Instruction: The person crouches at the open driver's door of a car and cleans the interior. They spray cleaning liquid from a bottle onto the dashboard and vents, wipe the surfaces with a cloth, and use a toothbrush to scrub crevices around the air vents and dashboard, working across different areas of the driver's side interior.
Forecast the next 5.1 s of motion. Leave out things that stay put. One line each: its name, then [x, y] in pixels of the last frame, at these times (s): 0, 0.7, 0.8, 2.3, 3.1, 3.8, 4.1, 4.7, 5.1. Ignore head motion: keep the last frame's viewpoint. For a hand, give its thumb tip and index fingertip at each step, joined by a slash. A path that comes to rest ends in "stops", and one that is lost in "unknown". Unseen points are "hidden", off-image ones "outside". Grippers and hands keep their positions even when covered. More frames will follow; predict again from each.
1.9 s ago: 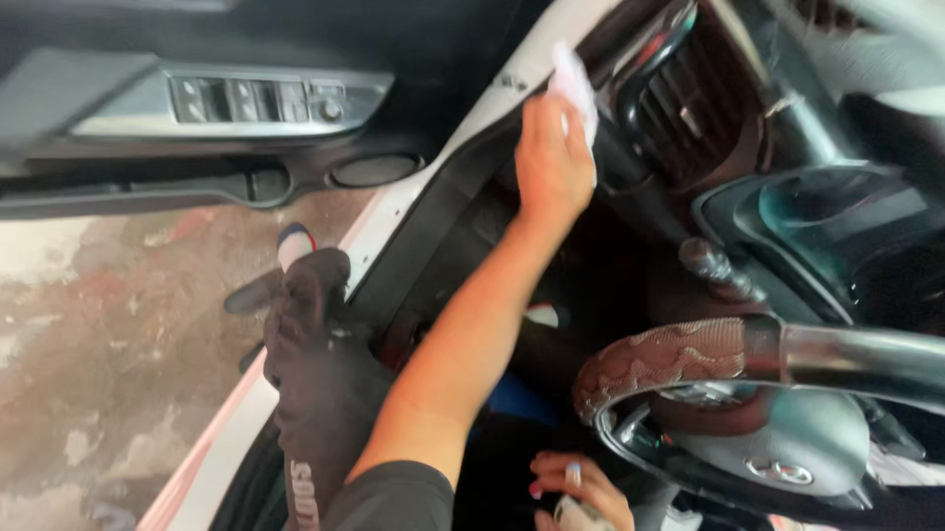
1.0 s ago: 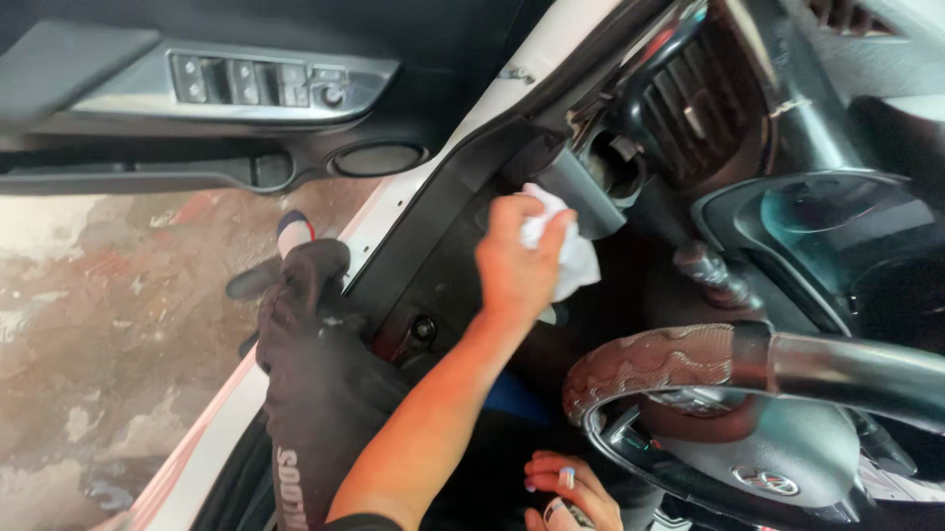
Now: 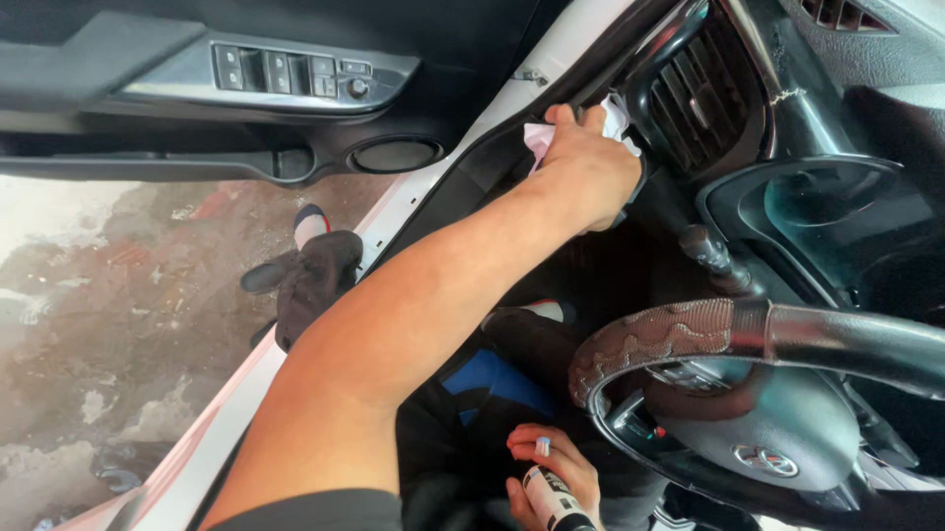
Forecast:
white cleaning cloth: [579, 133] [483, 175] [503, 327] [470, 376] [446, 411] [443, 409] [440, 407] [433, 399] [437, 398]
small black spray bottle: [555, 501] [616, 442] [588, 394] [492, 286] [564, 116] [581, 120] [583, 115] [607, 141] [614, 148]
pink and blue toothbrush: [540, 448] [524, 423] [482, 399] hidden [467, 426] [466, 426] [461, 420] [455, 413] [458, 413]
left hand: [569, 212]/[585, 199] [453, 197]/[461, 195] [478, 331]/[492, 321] [512, 289]/[507, 192] [557, 154]/[607, 99] [561, 137]/[621, 114] [561, 127]/[623, 118] [571, 161]/[639, 140] [589, 175]/[640, 150]
right hand: [511, 479]/[521, 450] [541, 452]/[529, 409] [531, 421]/[509, 379] [461, 330]/[488, 317] [444, 365]/[441, 385] [442, 366]/[438, 383] [436, 360]/[431, 376] [430, 353]/[427, 369] [440, 355]/[432, 363]

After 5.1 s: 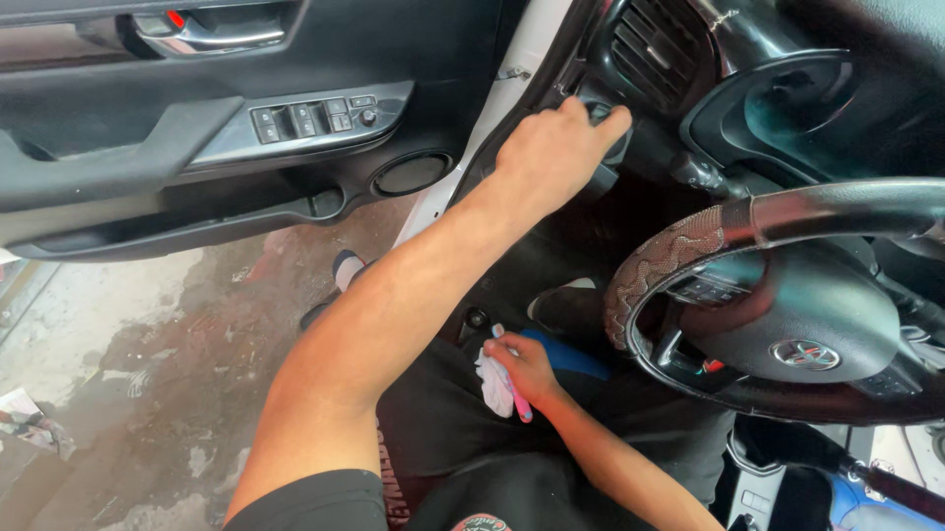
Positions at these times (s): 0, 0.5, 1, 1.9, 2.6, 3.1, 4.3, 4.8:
white cleaning cloth: [495, 383] [545, 400] [489, 319] [567, 88] [565, 89] [489, 132] [500, 111] [513, 106]
small black spray bottle: [596, 114] [537, 325] [539, 341] [539, 386] [558, 381] [549, 387] [532, 376] [540, 377]
pink and blue toothbrush: [517, 394] [561, 405] hidden hidden hidden [534, 424] [520, 411] [526, 413]
left hand: [580, 144]/[620, 109] [558, 344]/[540, 280] [478, 334]/[481, 316] [640, 192]/[607, 148] [663, 163]/[617, 140] [467, 103]/[464, 99] [539, 183]/[538, 165] [535, 190]/[539, 168]
right hand: [489, 344]/[483, 353] [510, 390]/[511, 318] [504, 368]/[512, 343] [511, 407]/[514, 390] [533, 400]/[530, 389] [524, 400]/[527, 390] [509, 388]/[513, 377] [512, 384]/[519, 379]

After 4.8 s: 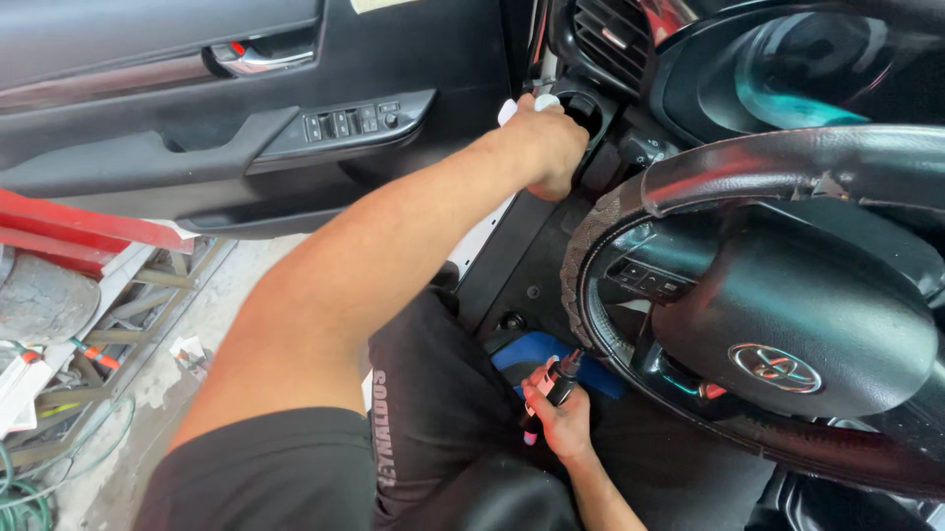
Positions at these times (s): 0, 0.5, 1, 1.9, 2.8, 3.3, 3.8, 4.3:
white cleaning cloth: [524, 108] [522, 135] [476, 265] hidden hidden hidden hidden hidden
small black spray bottle: [555, 386] [542, 400] [489, 307] [516, 247] [504, 196] [496, 194] stops
pink and blue toothbrush: [534, 420] [542, 376] [463, 362] [538, 139] [549, 137] [563, 106] [555, 129] hidden
left hand: [545, 188]/[557, 168] [551, 171]/[578, 141] [447, 283]/[445, 258] [512, 159]/[515, 148] [520, 135]/[535, 131] [537, 146]/[537, 135] [547, 143]/[540, 132] [550, 149]/[549, 134]
right hand: [525, 389]/[533, 384] [510, 404]/[526, 396] [469, 310]/[464, 298] [507, 259]/[524, 242] [494, 204]/[518, 189] [493, 212]/[507, 190] stops

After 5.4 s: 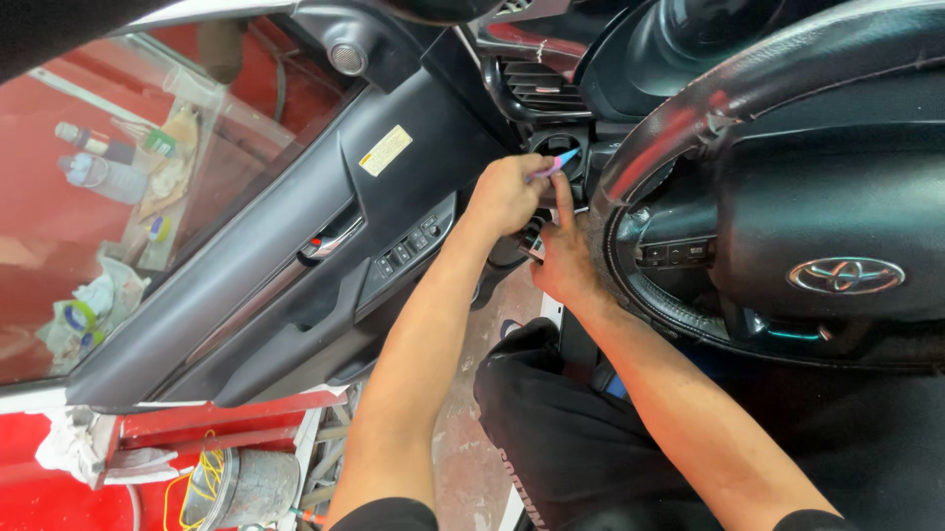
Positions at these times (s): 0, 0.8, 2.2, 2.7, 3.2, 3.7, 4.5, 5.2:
white cleaning cloth: hidden hidden [525, 281] [532, 275] [600, 108] [646, 107] [645, 124] [603, 153]
small black spray bottle: [532, 239] [530, 240] [549, 280] [501, 290] [492, 273] [501, 265] [508, 245] [524, 165]
pink and blue toothbrush: [555, 165] hidden [402, 223] [505, 341] [474, 312] [498, 298] [504, 273] [515, 203]
left hand: [543, 175]/[551, 161] [554, 186]/[542, 168] [423, 268]/[419, 248] [525, 327]/[514, 290] [493, 292]/[502, 261] [504, 285]/[500, 256] [513, 267]/[500, 236] [527, 195]/[516, 160]
right hand: [537, 261]/[541, 237] [536, 256]/[535, 235] [525, 300]/[537, 261] [515, 300]/[521, 278] [601, 164]/[576, 131] [643, 79]/[646, 77] [588, 107]/[631, 123] [599, 184]/[608, 160]

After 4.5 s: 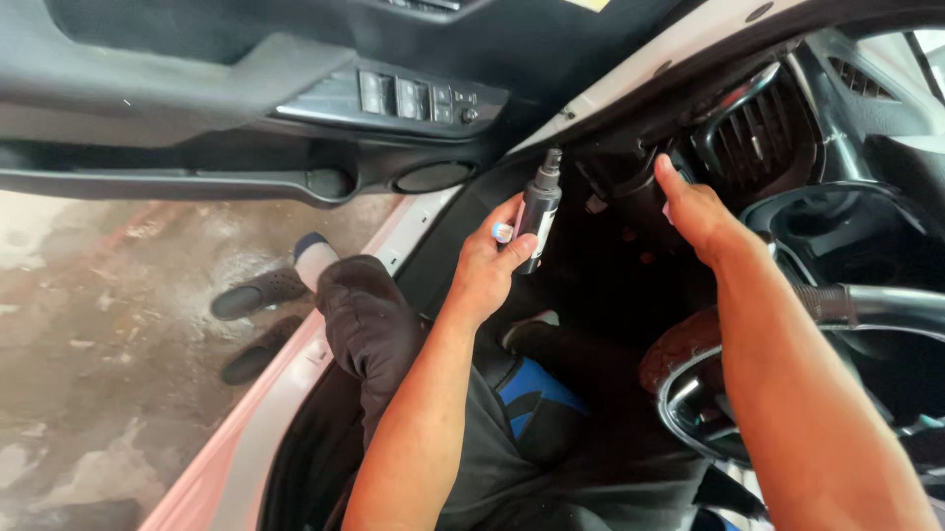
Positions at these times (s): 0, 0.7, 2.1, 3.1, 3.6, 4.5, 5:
white cleaning cloth: [669, 211] [649, 208] [525, 284] [570, 259] [594, 271] [630, 290] [736, 321]
small black spray bottle: [537, 214] [593, 152] [580, 300] [585, 263] hidden hidden [764, 328]
pink and blue toothbrush: [502, 233] [553, 174] [383, 151] [352, 52] outside outside outside
left hand: [532, 240]/[526, 194] [575, 180]/[586, 137] [424, 119]/[415, 105] outside outside outside outside
right hand: [661, 161]/[643, 193] [633, 229]/[642, 214] [574, 296]/[547, 288] [598, 267]/[594, 236] unknown

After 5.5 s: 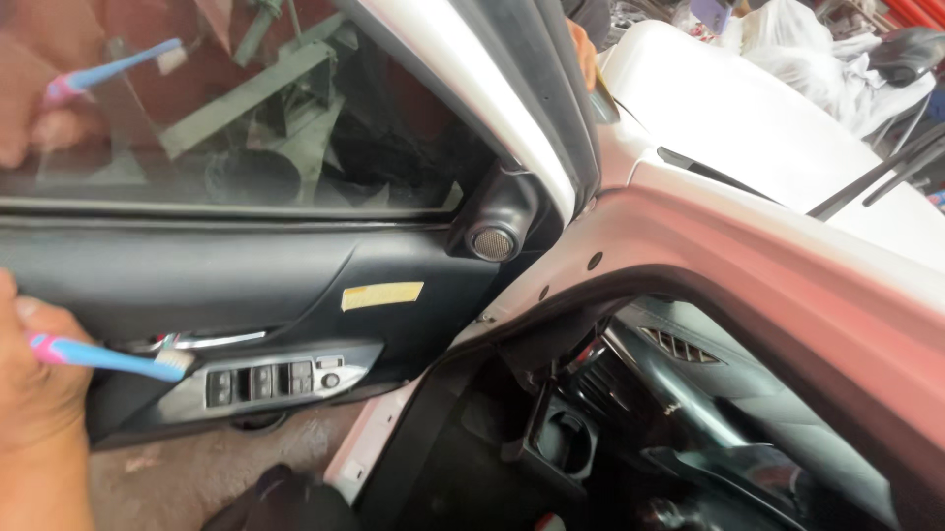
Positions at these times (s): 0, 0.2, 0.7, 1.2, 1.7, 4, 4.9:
white cleaning cloth: outside outside outside outside [486, 522] [521, 383] [524, 373]
small black spray bottle: outside outside outside outside outside hidden [488, 489]
pink and blue toothbrush: [103, 358] [117, 334] [196, 390] outside outside hidden [515, 471]
left hand: [16, 308]/[5, 272] [20, 293]/[11, 273] [246, 413]/[244, 404] outside [458, 507]/[457, 487] [520, 385]/[527, 375] [525, 383]/[531, 368]
right hand: [771, 459]/[799, 458] [761, 494]/[787, 489] outside outside outside [477, 457]/[507, 450] [461, 491]/[490, 486]

